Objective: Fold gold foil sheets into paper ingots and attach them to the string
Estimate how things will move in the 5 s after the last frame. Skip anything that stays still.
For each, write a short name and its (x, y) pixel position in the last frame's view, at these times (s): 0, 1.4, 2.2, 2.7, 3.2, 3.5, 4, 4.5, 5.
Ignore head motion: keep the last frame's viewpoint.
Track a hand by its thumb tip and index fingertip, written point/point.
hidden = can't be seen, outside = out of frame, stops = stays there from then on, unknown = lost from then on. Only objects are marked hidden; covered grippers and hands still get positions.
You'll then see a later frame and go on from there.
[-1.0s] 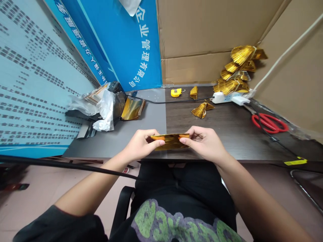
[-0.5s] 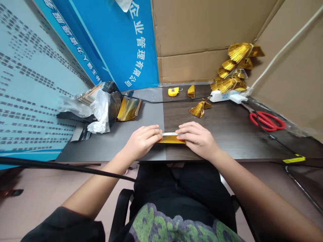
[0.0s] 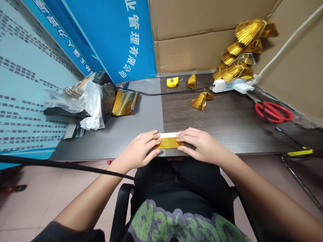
gold foil sheet with white back: (169, 141) (167, 145) (176, 146) (175, 144) (176, 146) stops
left hand: (159, 151)/(161, 142) (160, 142)/(164, 139) (166, 132)/(167, 131) (166, 134)/(168, 131) (166, 136)/(168, 138) (168, 139)/(170, 140) (164, 145)/(171, 143) stops
right hand: (178, 148)/(175, 142) (173, 155)/(168, 149) (183, 148)/(176, 153) (183, 149)/(174, 151) (184, 145)/(174, 148) (184, 144)/(174, 147) stops

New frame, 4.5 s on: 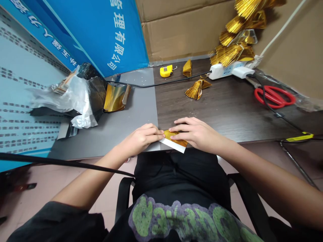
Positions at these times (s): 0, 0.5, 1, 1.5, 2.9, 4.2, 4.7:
gold foil sheet with white back: (173, 141) (173, 140) (173, 140) (166, 141) (169, 141) stops
left hand: (159, 140)/(166, 138) (159, 140)/(166, 139) (159, 140)/(166, 139) (156, 135)/(162, 140) (157, 136)/(160, 134) (159, 135)/(157, 138) (157, 136)/(159, 134)
right hand: (180, 137)/(170, 139) (180, 137)/(170, 139) (179, 137)/(171, 139) (167, 147)/(161, 133) (169, 135)/(159, 132) (165, 135)/(162, 137) (166, 136)/(163, 138)

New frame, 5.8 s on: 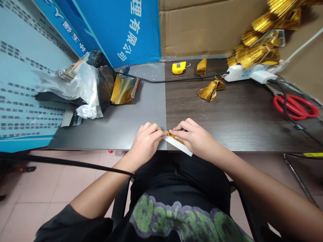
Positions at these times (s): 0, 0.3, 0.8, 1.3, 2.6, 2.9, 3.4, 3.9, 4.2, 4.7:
gold foil sheet with white back: (177, 142) (177, 142) (177, 142) (176, 142) (172, 142) (170, 142) (166, 137) stops
left hand: (164, 135)/(165, 135) (164, 135)/(165, 136) (163, 135)/(164, 136) (164, 135)/(163, 136) (175, 162)/(179, 154) (166, 150)/(171, 150) (160, 151)/(163, 149) (159, 149)/(161, 148) (159, 146)/(159, 148) (160, 140)/(156, 142)
right hand: (175, 136)/(168, 133) (175, 136)/(167, 134) (175, 137)/(167, 135) (175, 137)/(168, 135) (175, 139)/(169, 133) (175, 139)/(171, 133) (177, 143)/(169, 134) (173, 152)/(167, 139) (174, 153)/(164, 142) (168, 150)/(163, 145)

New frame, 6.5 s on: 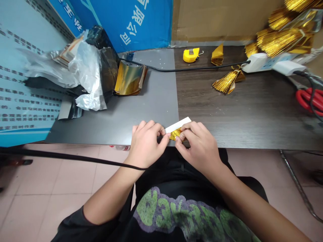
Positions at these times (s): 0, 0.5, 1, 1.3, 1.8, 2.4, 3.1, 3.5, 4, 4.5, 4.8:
left hand: (167, 133)/(162, 138) (167, 133)/(162, 138) (167, 133)/(162, 138) (165, 133)/(159, 133) (170, 145)/(172, 134) (173, 146)/(173, 133) (171, 147)/(176, 135) (172, 145)/(174, 135) (170, 148)/(177, 142) (174, 147)/(175, 145) (177, 146)/(175, 146)
right hand: (180, 136)/(181, 142) (179, 136)/(181, 141) (178, 141)/(173, 137) (177, 145)/(173, 137) (176, 146)/(173, 136) (184, 150)/(178, 143) (184, 150)/(178, 143) (183, 151)/(177, 142) (183, 147)/(183, 146) (180, 138)/(179, 141) (182, 142)/(179, 143)

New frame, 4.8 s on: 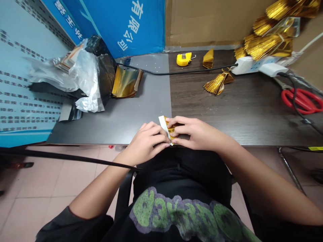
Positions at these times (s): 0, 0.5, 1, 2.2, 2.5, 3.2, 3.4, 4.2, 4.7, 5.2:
gold foil sheet with white back: (167, 130) (166, 126) (167, 126) (165, 127) (168, 128) (174, 130) (175, 124) (174, 120) stops
left hand: (169, 145)/(168, 144) (168, 139)/(167, 140) (168, 139)/(167, 139) (156, 124)/(158, 120) (161, 131)/(164, 123) (170, 135)/(165, 134) (173, 130)/(166, 127) (173, 127)/(181, 117) stops
right hand: (174, 140)/(171, 141) (172, 137)/(172, 138) (173, 139)/(173, 139) (173, 139)/(174, 138) (176, 137)/(173, 137) (182, 120)/(177, 123) (182, 113)/(181, 115) (183, 107)/(182, 107) (186, 104)/(184, 107) (183, 107)/(182, 110)

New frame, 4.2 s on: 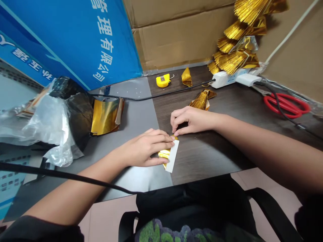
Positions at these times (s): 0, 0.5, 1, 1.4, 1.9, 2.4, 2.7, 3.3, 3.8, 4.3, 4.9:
gold foil sheet with white back: (169, 153) (170, 152) (170, 152) (169, 153) (162, 154) (165, 164) (165, 166) (162, 160) stops
left hand: (169, 164)/(175, 148) (169, 163)/(174, 148) (169, 162)/(175, 148) (170, 161)/(174, 149) (165, 159)/(164, 151) (168, 173)/(167, 160) (168, 175)/(167, 160) (166, 166)/(164, 153) stops
right hand: (174, 135)/(174, 135) (177, 132)/(176, 134) (176, 136)/(174, 138) (174, 134)/(174, 134) (178, 182)/(168, 172) (169, 185)/(179, 184) (170, 183)/(177, 183) (167, 174)/(168, 173) (168, 171)/(169, 173) (169, 175)/(169, 177) (168, 171)/(169, 174)

